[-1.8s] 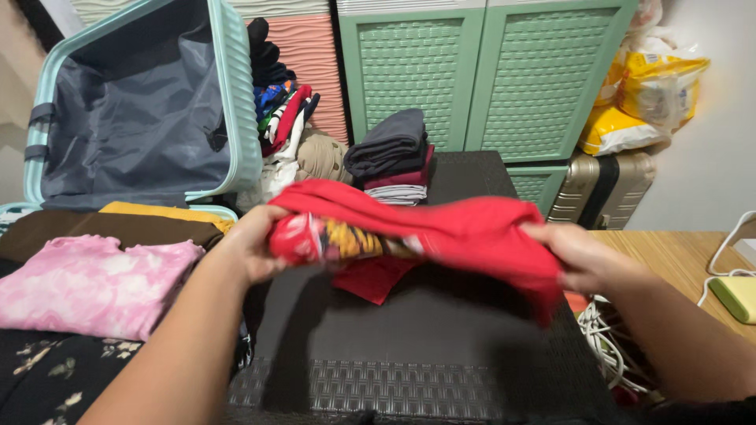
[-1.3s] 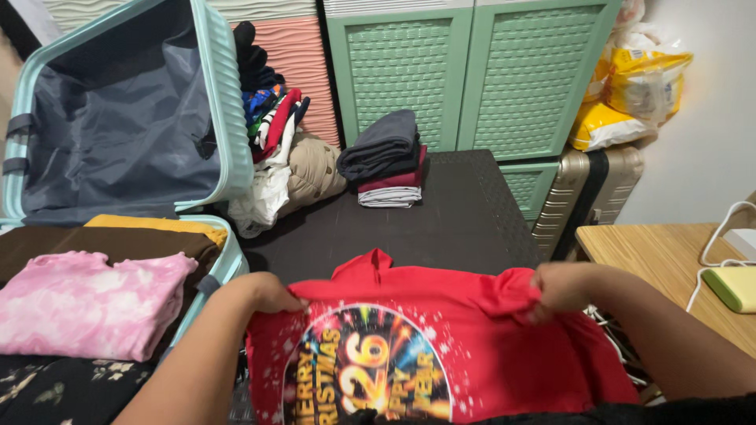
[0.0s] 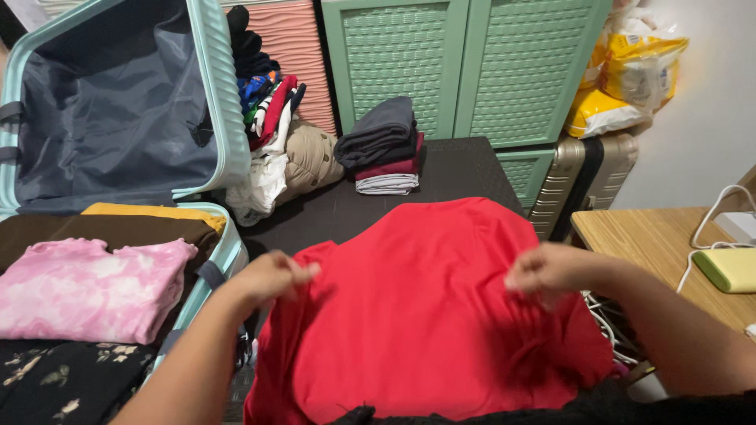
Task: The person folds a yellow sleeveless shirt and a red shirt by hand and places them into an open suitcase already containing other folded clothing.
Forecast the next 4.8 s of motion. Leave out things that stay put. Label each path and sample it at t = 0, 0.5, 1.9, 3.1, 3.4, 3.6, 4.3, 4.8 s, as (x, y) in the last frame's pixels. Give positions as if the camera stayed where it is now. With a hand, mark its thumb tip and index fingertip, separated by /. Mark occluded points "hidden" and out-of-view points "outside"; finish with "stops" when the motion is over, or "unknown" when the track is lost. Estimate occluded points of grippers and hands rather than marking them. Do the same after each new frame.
red Christmas T-shirt: (425, 319) (429, 311) (402, 238) (412, 273) stops
left hand: (318, 272)/(299, 282) (316, 276)/(303, 276) (333, 320)/(309, 301) (377, 305)/(347, 270) (323, 289)/(290, 265) (325, 273)/(286, 254) (336, 288)/(304, 260) (312, 279)/(266, 268)
right hand: (511, 284)/(520, 292) (511, 265)/(509, 259) (529, 285)/(538, 269) (454, 300)/(456, 260) (518, 271)/(525, 237) (513, 259)/(527, 229) (487, 286)/(495, 247) (517, 287)/(530, 256)

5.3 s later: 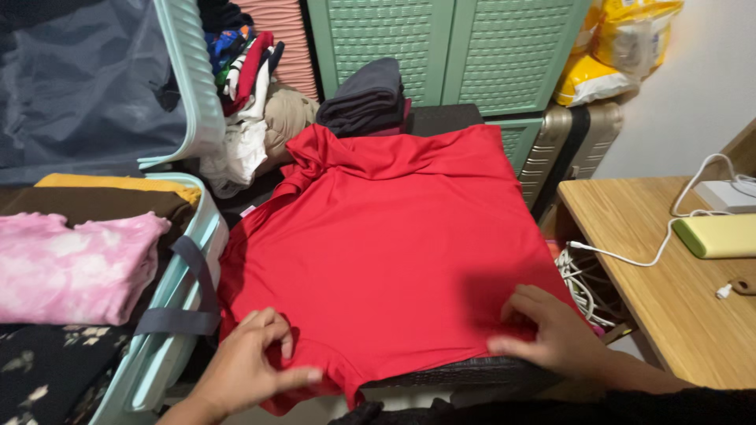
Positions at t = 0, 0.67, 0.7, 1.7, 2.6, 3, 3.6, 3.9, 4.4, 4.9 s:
red Christmas T-shirt: (392, 251) (388, 229) (388, 225) (407, 220) stops
left hand: (314, 378)/(282, 351) (262, 295)/(253, 298) (259, 284)/(251, 287) (273, 236)/(261, 240) (269, 290)/(245, 278) (251, 279)/(248, 286) (287, 287)/(264, 284) (294, 292)/(266, 293) (275, 296)/(250, 272) (290, 258)/(297, 267)
right hand: (495, 349)/(507, 321) (514, 280)/(521, 287) (513, 278)/(521, 286) (560, 235)/(558, 209) (464, 293)/(471, 257) (474, 285)/(479, 272) (511, 273)/(516, 268) (472, 285)/(472, 264) (416, 279)/(407, 263) (404, 225)/(394, 228)

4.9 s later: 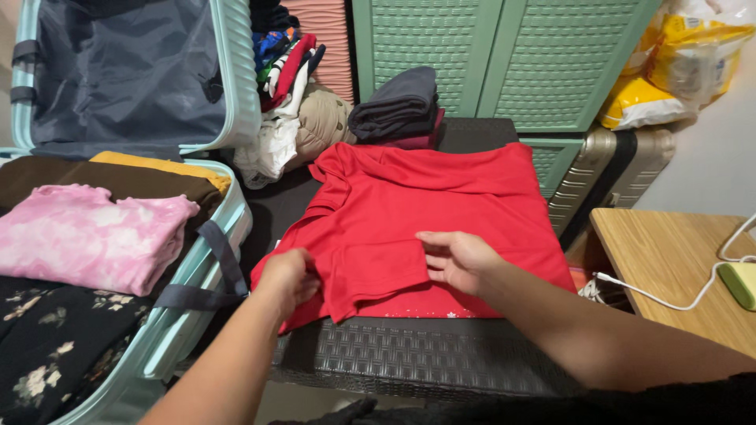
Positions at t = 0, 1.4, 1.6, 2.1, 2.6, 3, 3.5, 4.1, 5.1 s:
left hand: (309, 256)/(314, 266) (287, 274)/(282, 266) (283, 246)/(283, 241) (319, 243)/(294, 241) (307, 206)/(307, 214) (309, 264)/(299, 256) (369, 297)/(355, 257) (363, 306)/(350, 258) (316, 151)/(291, 174)
right hand: (424, 236)/(413, 237) (431, 266)/(425, 250) (428, 253)/(418, 247) (432, 261)/(427, 247) (427, 240)/(414, 232) (436, 276)/(438, 256) (479, 302)/(494, 259) (486, 306)/(504, 268) (490, 171)/(487, 159)

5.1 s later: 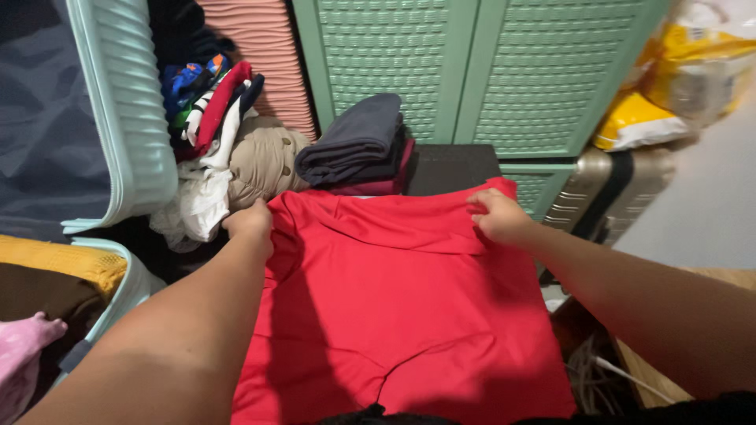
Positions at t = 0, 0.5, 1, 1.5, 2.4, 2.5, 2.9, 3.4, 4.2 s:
red Christmas T-shirt: (402, 301) (391, 301) (369, 313) (365, 359) (379, 360) (380, 356) (380, 351) (377, 355) (363, 365)
left hand: (261, 201)/(235, 226) (282, 187)/(286, 199) (225, 144)/(211, 153) (239, 296)/(219, 312) (248, 285)/(253, 295) (243, 278)/(259, 285) (227, 240)/(227, 246) (222, 256)/(221, 268) outside/(263, 401)
right hand: (472, 216)/(469, 200) (476, 214)/(475, 202) (535, 238)/(546, 235) (546, 366)/(556, 355) outside/(363, 359) outside/(362, 362) (369, 361)/(363, 342) (368, 359)/(362, 333) (479, 408)/(474, 382)

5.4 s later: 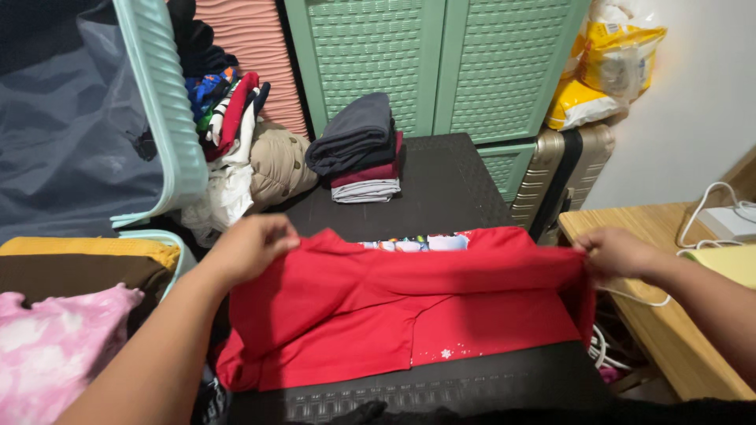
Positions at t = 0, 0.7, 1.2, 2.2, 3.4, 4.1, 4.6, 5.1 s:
red Christmas T-shirt: (410, 301) (402, 299) (390, 301) (382, 297) (393, 302) (401, 303) (398, 302) (411, 302)
left hand: (296, 246)/(290, 240) (358, 288)/(326, 259) (349, 291)/(317, 261) (350, 306)/(318, 269) (486, 298)/(480, 277) (496, 309)/(495, 290) (519, 344)/(500, 288) (516, 349)/(488, 288)
right hand: (584, 267)/(576, 266) (534, 232)/(533, 222) (458, 282)/(461, 245) (528, 316)/(526, 288) (566, 286)/(560, 270) (554, 278)/(556, 276) (536, 342)/(531, 351) (568, 290)/(553, 271)

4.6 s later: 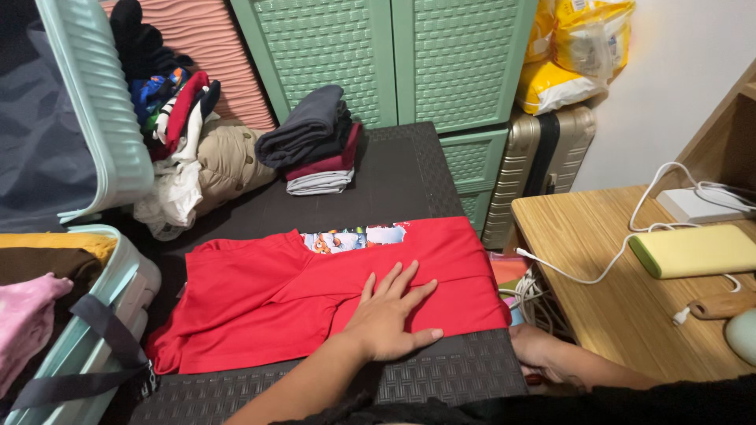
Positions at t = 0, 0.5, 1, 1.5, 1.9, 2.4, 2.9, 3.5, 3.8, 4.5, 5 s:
red Christmas T-shirt: (343, 297) (344, 297) (349, 292) (322, 298) (320, 302) (320, 302) (332, 297) (338, 296) (330, 297) stops
left hand: (440, 339)/(433, 283) (435, 344)/(420, 283) (426, 332)/(411, 280) (359, 282)/(346, 271) (333, 252)/(329, 251) (323, 293)/(314, 264) (362, 319)/(339, 298) (383, 299)/(379, 284) (379, 295)/(358, 297) (367, 237)/(356, 242) (349, 260)/(340, 252)
right hand: (492, 339)/(487, 348) (505, 285)/(496, 266) (503, 250)/(510, 233) (423, 332)/(417, 280) (431, 325)/(451, 270) (457, 333)/(455, 326) (424, 251)/(414, 221) (466, 217)/(462, 217) (417, 264)/(425, 229) (412, 322)/(432, 259) (433, 311)/(438, 267)

